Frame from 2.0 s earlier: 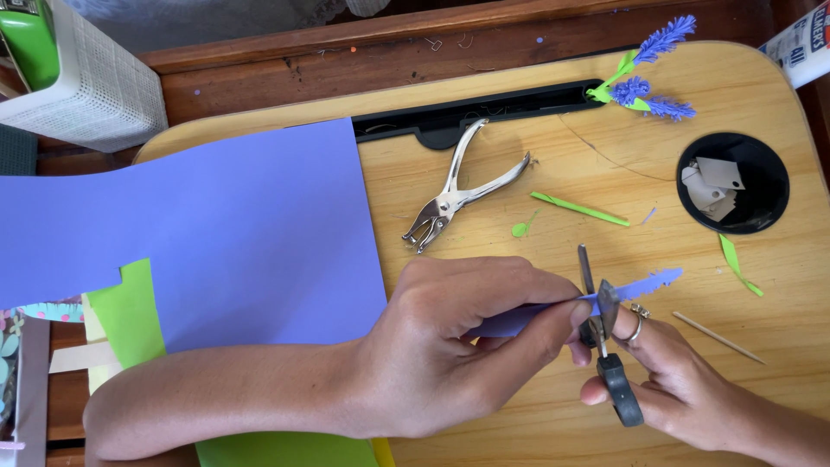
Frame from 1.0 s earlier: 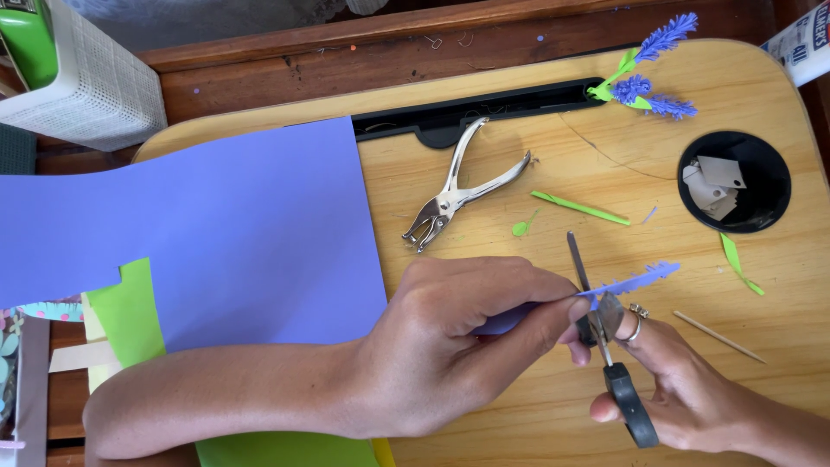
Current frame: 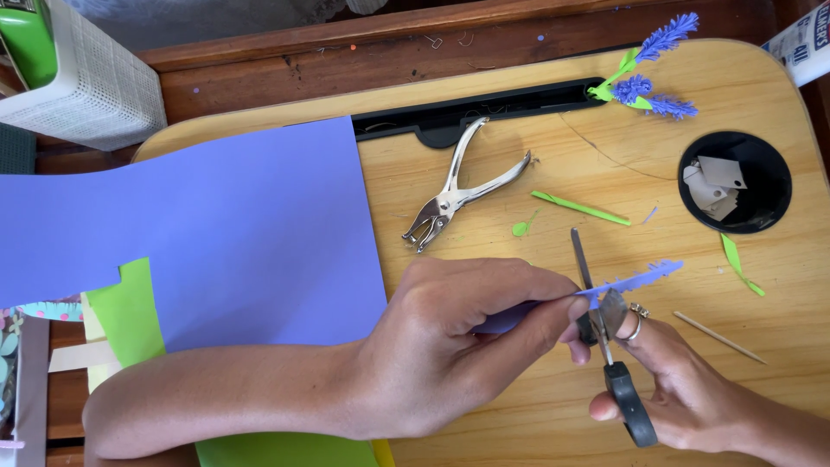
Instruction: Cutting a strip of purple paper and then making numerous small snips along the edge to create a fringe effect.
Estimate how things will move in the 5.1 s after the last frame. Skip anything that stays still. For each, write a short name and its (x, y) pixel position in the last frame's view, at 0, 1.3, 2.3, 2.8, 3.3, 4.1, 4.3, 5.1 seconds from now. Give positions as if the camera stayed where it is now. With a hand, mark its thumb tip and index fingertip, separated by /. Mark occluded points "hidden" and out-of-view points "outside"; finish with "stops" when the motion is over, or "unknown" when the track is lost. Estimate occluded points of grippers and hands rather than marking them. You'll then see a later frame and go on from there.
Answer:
right hand: (592, 405)/(568, 315) (580, 391)/(570, 328) (593, 410)/(570, 326) (581, 394)/(573, 345) (580, 393)/(572, 340) (580, 392)/(572, 341) (580, 391)/(572, 335) (581, 391)/(570, 322)

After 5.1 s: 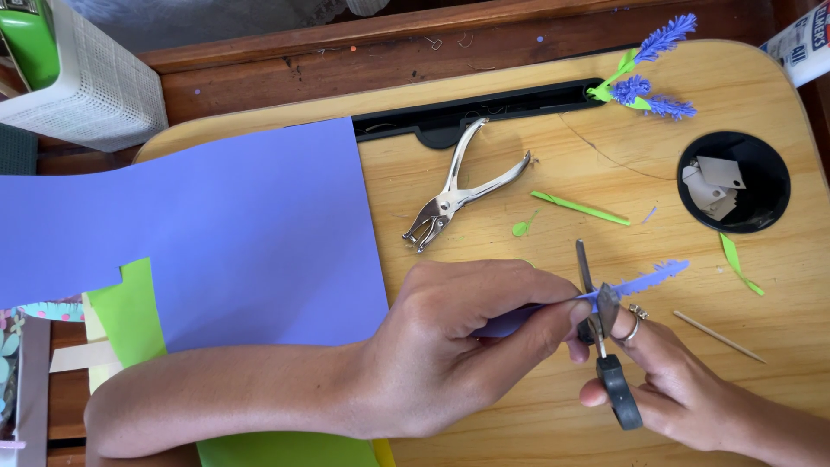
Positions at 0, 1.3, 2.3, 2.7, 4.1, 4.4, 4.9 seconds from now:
fringed purple paper strip: (586, 297) (600, 313) (592, 308) (592, 305) stops
left hand: (574, 308)/(586, 323) (583, 328)/(592, 328) (576, 318)/(588, 328) (580, 317)/(586, 332) (573, 313)/(587, 326) stops
right hand: (580, 391)/(570, 322) (589, 426)/(578, 349) (570, 405)/(573, 343) (586, 427)/(573, 334) (577, 410)/(571, 326) (573, 399)/(571, 334) (575, 417)/(570, 329)

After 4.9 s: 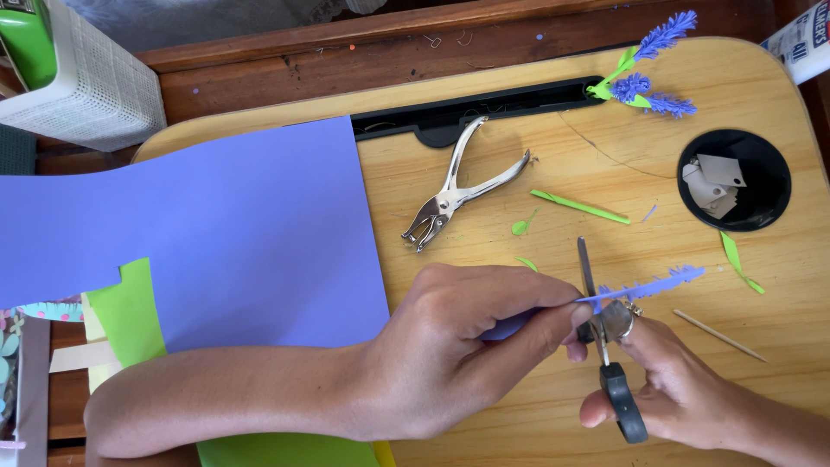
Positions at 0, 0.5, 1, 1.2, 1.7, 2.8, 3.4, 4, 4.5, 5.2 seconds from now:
right hand: (575, 417)/(570, 328) (574, 398)/(573, 329) (590, 429)/(573, 322) (578, 422)/(573, 329) (574, 401)/(574, 340) (573, 404)/(575, 338) (594, 427)/(571, 333) (575, 409)/(576, 344) (594, 430)/(572, 325) (571, 400)/(574, 345)

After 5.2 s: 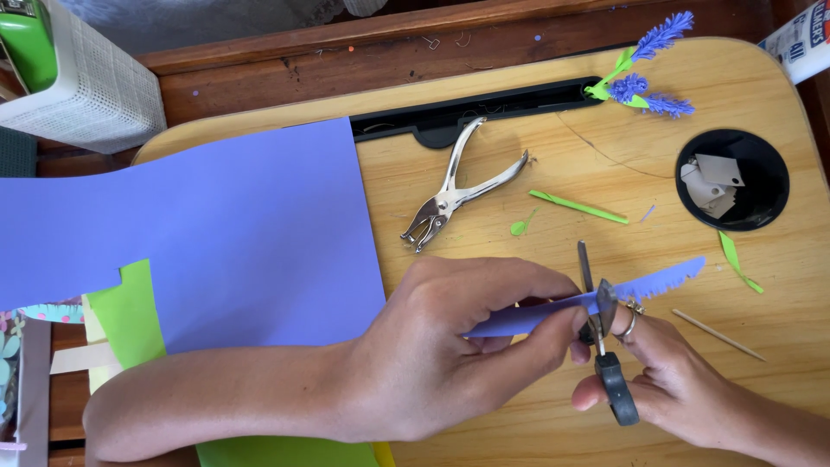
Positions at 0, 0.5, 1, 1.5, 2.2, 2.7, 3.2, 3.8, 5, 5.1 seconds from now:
right hand: (570, 400)/(572, 345) (579, 419)/(567, 320) (572, 404)/(570, 335) (569, 399)/(571, 340) (586, 424)/(569, 332) (570, 403)/(573, 341) (595, 432)/(572, 326) (572, 403)/(569, 334) (574, 419)/(568, 334) (588, 430)/(568, 328)

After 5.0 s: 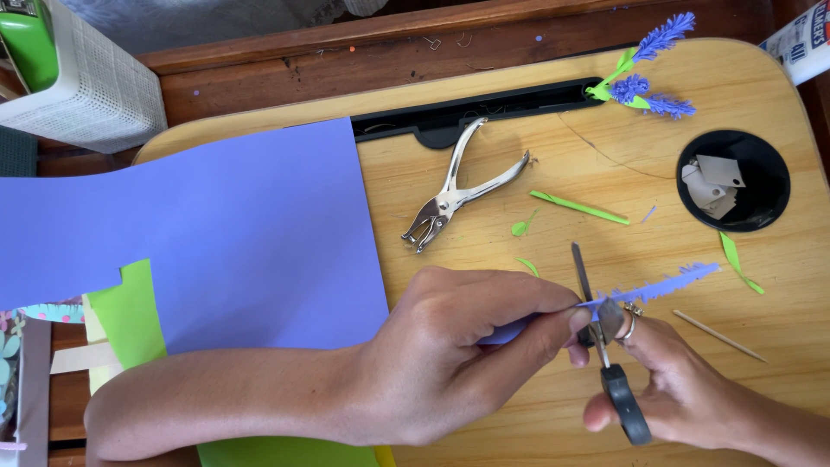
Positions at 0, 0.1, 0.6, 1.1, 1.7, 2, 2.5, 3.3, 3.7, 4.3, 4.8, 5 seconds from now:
right hand: (575, 419)/(570, 335) (590, 430)/(569, 328) (592, 431)/(571, 319) (572, 401)/(572, 337) (589, 424)/(570, 324) (587, 424)/(570, 326) (586, 427)/(571, 327) (589, 429)/(569, 328) (576, 413)/(568, 332) (583, 423)/(567, 322) (572, 405)/(571, 340) (572, 404)/(573, 338)

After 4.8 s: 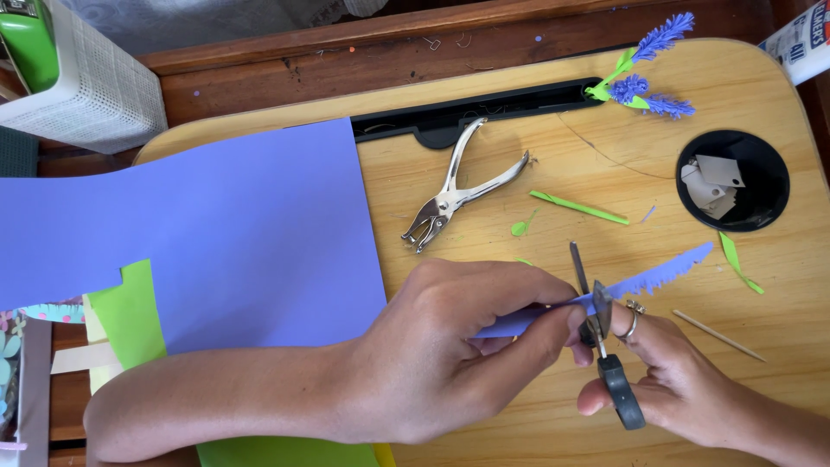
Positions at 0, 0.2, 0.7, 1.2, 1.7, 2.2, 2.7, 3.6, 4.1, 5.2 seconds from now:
fringed purple paper strip: (593, 300) (593, 299) (600, 297) (594, 297) (597, 293) (603, 295) (609, 304) (614, 301) stops
left hand: (576, 319)/(587, 338) (571, 311)/(586, 333) (572, 315)/(585, 327) (569, 314)/(588, 326) (570, 310)/(583, 331) (584, 313)/(597, 330) (585, 320)/(593, 337) (594, 322)/(606, 343) (585, 317)/(597, 328) (586, 319)/(593, 336)
right hand: (572, 405)/(571, 340) (572, 404)/(573, 338) (595, 429)/(569, 325) (573, 404)/(569, 337) (585, 418)/(566, 317) (593, 423)/(553, 305) (571, 403)/(569, 346) (594, 420)/(562, 343) (574, 408)/(569, 345) (575, 415)/(562, 344)

